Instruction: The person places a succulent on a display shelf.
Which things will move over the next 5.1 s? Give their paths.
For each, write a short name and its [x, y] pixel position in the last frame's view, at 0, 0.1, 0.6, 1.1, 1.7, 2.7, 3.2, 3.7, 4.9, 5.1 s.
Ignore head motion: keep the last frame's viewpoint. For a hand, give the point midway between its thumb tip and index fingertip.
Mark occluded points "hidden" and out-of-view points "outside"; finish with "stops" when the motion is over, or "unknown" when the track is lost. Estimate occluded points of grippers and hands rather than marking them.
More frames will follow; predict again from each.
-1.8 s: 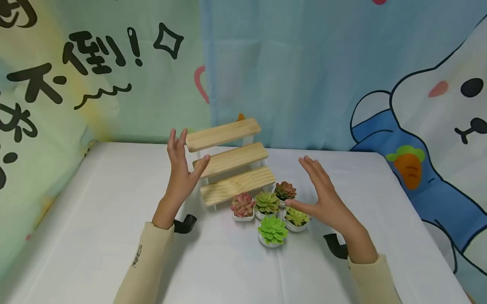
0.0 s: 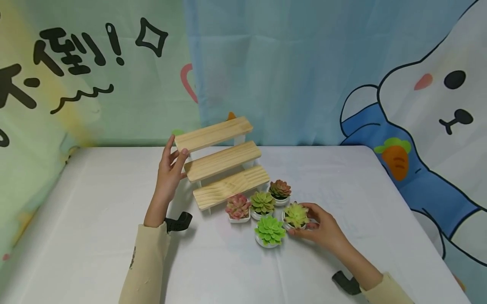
yellow-green succulent in white pot: [295, 217] [296, 217] [298, 211] [288, 195] [263, 177] [243, 150] [223, 138] [205, 129] [196, 128] [196, 128]
right hand: [305, 212] [306, 212] [307, 204] [299, 189] [275, 174] [259, 147] [239, 137] [222, 126] [221, 129] [230, 132]

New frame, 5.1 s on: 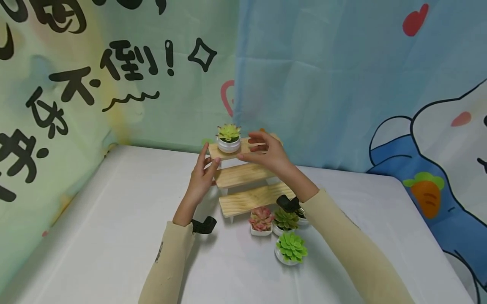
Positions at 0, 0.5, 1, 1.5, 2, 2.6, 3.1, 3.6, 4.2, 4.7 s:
red-brown succulent in round white pot: [302, 214] [302, 214] [302, 214] [302, 214] [303, 210] [304, 210] [307, 211] [312, 209] [306, 197] [299, 182]
right hand: [260, 145] [284, 157] [308, 174] [317, 193] [314, 203] [311, 205] [315, 206] [321, 204] [316, 193] [310, 179]

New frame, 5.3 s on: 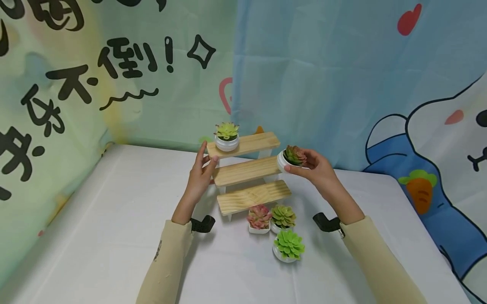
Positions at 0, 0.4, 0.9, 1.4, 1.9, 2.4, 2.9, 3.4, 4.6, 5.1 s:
red-brown succulent in round white pot: [291, 158] [280, 146] [267, 132] [259, 133] stops
right hand: [305, 157] [292, 146] [283, 132] [274, 132] [275, 133] [286, 148] [293, 172] [296, 195] [301, 237] [298, 240]

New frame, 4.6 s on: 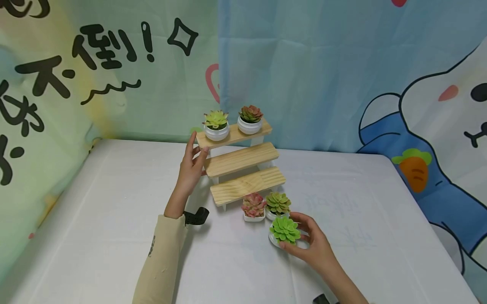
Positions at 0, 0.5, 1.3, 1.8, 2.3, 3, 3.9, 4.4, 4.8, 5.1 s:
bright green succulent in white pot: [285, 231] [284, 232] [284, 234] [288, 236] [288, 226] [276, 202] [252, 166] [240, 160] [235, 155] [231, 154]
right hand: [297, 221] [294, 224] [295, 226] [298, 227] [298, 219] [288, 196] [266, 164] [255, 157] [249, 153] [246, 151]

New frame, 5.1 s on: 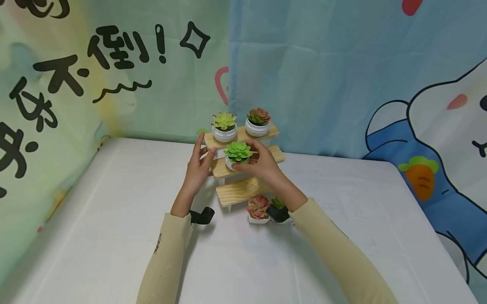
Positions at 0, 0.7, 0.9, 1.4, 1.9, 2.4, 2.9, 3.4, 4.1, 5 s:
olive green succulent in white pot: [280, 208] [280, 208] [280, 208] [280, 208] [280, 208] [280, 208] [283, 209] [283, 209] [285, 209] [291, 205]
right hand: [253, 153] [253, 152] [256, 153] [273, 163] [292, 180] [300, 191] [296, 200] [292, 204] [292, 205] [298, 200]

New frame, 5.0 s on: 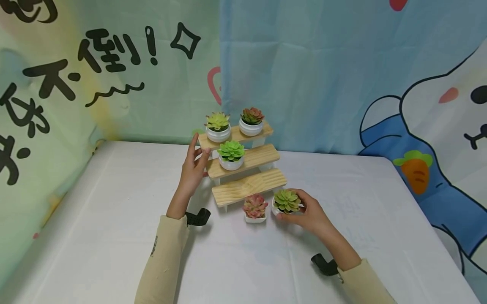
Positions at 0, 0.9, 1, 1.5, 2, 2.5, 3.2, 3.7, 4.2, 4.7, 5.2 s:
olive green succulent in white pot: [286, 203] [285, 179] [283, 176] [273, 158] [263, 151] [260, 148] stops
right hand: [294, 198] [294, 176] [292, 173] [284, 156] [274, 149] [270, 149] [275, 150] [283, 160] [283, 176] [281, 195] [273, 204]

